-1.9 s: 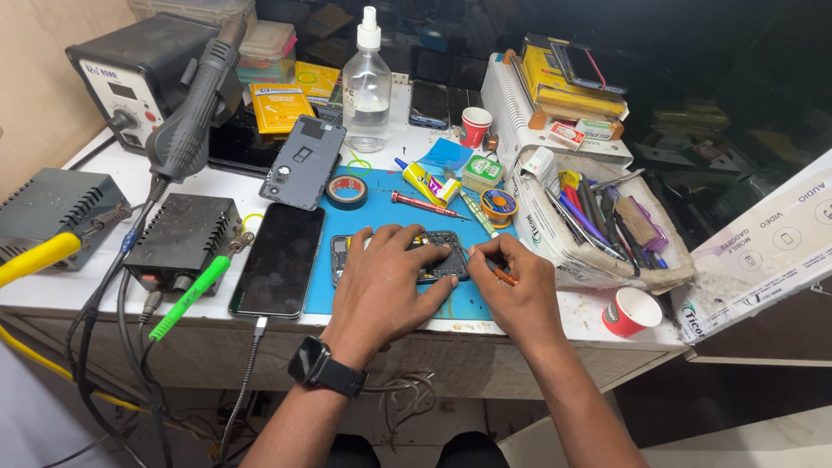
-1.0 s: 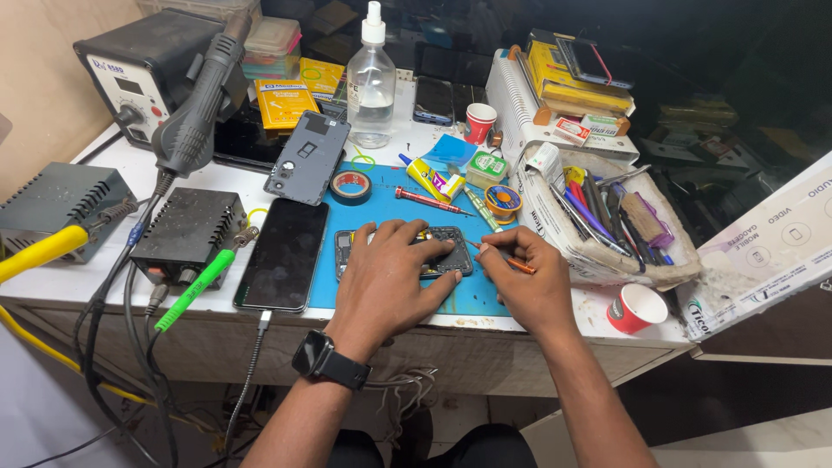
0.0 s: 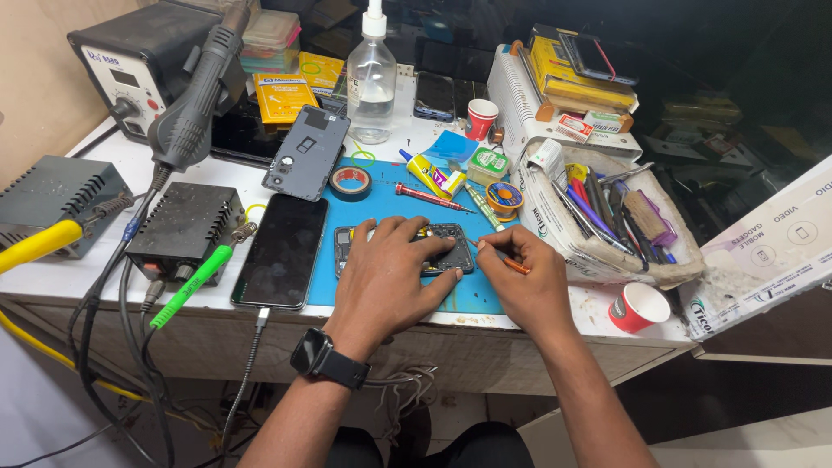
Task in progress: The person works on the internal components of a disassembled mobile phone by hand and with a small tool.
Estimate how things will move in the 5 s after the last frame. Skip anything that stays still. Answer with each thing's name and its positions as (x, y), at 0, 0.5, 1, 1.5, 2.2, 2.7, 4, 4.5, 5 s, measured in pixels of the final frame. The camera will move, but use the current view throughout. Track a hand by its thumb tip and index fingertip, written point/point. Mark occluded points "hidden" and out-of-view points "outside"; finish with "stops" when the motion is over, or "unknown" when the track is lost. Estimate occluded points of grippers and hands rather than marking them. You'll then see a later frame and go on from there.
black and copper precision knife: (503, 257) (500, 251) (507, 252) (502, 246) (507, 248) (501, 255) (498, 252) (495, 246) (493, 242)
left hand: (457, 278)/(448, 243) (457, 276)/(448, 244) (456, 277)/(448, 244) (457, 275)/(450, 243) (457, 276)/(447, 244) (457, 277)/(448, 244) (456, 275)/(447, 243) (454, 275)/(447, 244) (441, 288)/(451, 245)
right hand: (483, 247)/(484, 247) (480, 239)/(483, 240) (486, 239)/(485, 241) (483, 236)/(480, 238) (486, 237)/(483, 240) (480, 242)/(483, 246) (478, 239)/(482, 242) (475, 234)/(476, 236) (470, 230)/(471, 234)

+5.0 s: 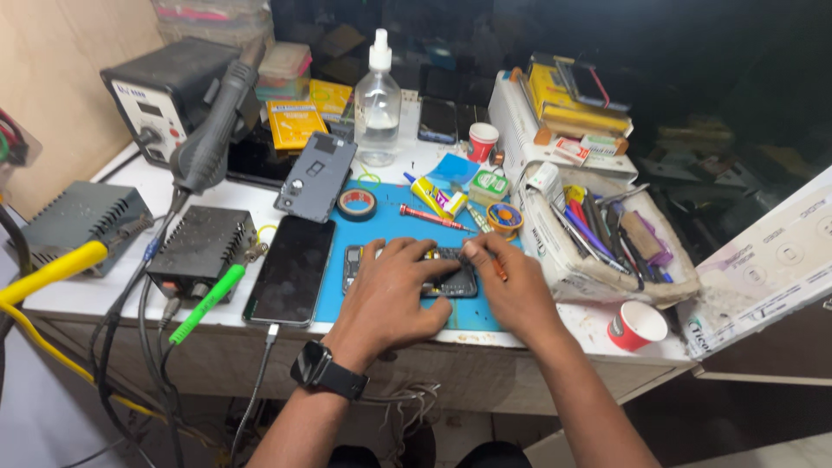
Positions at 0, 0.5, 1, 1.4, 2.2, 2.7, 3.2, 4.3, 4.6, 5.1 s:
disassembled mobile phone: (411, 272) (430, 268) (418, 267) (418, 267) (415, 263) (406, 256) stops
black and copper precision knife: (493, 259) (527, 283) (545, 280) (561, 285) (548, 289) (516, 293) (508, 298) stops
left hand: (441, 303)/(451, 262) (400, 272)/(411, 226) (508, 235)/(503, 247) (528, 251)/(515, 258) (463, 306)/(442, 260) (452, 301)/(445, 260) stops
right hand: (470, 248)/(472, 251) (509, 261)/(489, 259) (564, 273)/(540, 262) (576, 276)/(556, 262) (533, 270)/(519, 263) (491, 285)/(492, 284) (484, 288)/(487, 292) stops

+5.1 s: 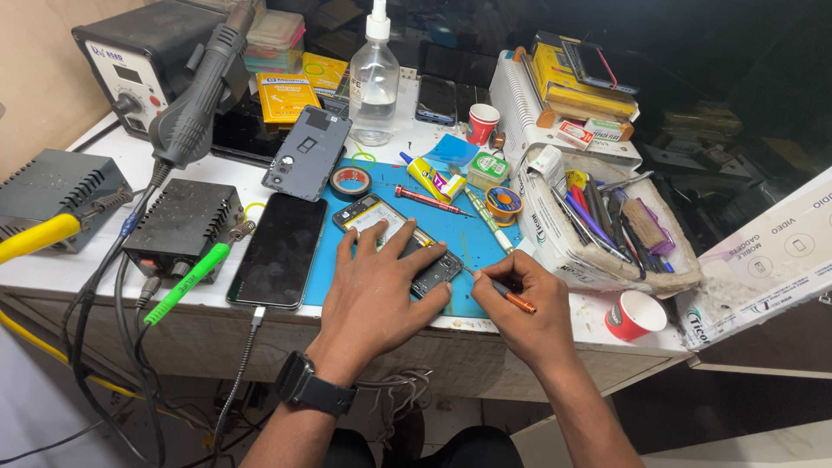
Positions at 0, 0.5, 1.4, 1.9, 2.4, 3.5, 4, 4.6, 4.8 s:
black and copper precision knife: (503, 290) (501, 286) (504, 283) (503, 281) (502, 278) (506, 277) (500, 280) (518, 264) (531, 255)
right hand: (478, 280)/(485, 284) (476, 274)/(480, 277) (477, 272)/(481, 275) (477, 270)/(484, 273) (477, 267)/(482, 270) (481, 262)/(485, 269) (476, 266)/(481, 275) (493, 252)/(488, 243) (503, 251)/(496, 235)

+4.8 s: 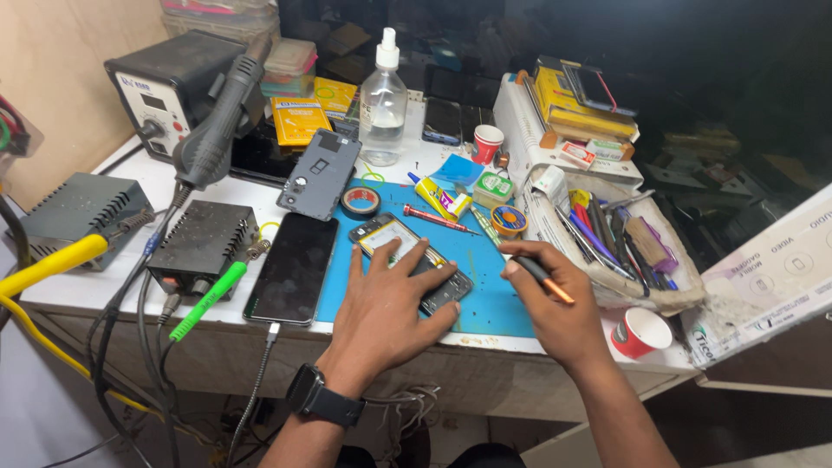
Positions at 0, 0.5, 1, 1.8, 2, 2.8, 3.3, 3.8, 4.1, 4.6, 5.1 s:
disassembled mobile phone: (410, 263) (425, 260) stops
black and copper precision knife: (537, 272) (571, 259) (528, 310) (514, 313) (524, 315) (518, 312) (520, 312) (518, 312) stops
right hand: (510, 269)/(502, 252) (549, 257)/(540, 261) (498, 297)/(489, 290) (488, 303)/(492, 305) (495, 300)/(498, 303) (489, 301)/(495, 306) stops

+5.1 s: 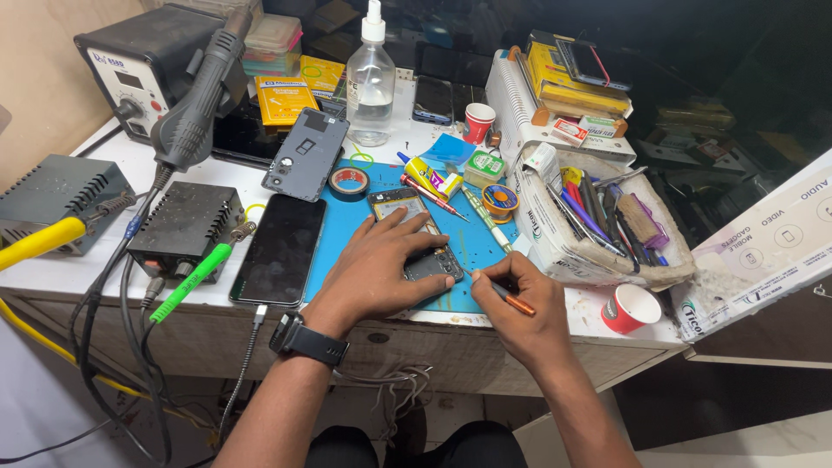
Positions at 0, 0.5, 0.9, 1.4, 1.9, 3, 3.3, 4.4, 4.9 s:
black and copper precision knife: (502, 291) (502, 291) (500, 288) (502, 286) (501, 282) (499, 287) (499, 286) (523, 259) (499, 295)
right hand: (476, 278)/(482, 282) (475, 278)/(483, 285) (474, 276)/(484, 285) (474, 275)/(481, 282) (475, 272)/(480, 280) (472, 272)/(481, 280) (472, 270)/(481, 281) (494, 259)/(494, 245) (474, 287)/(480, 277)

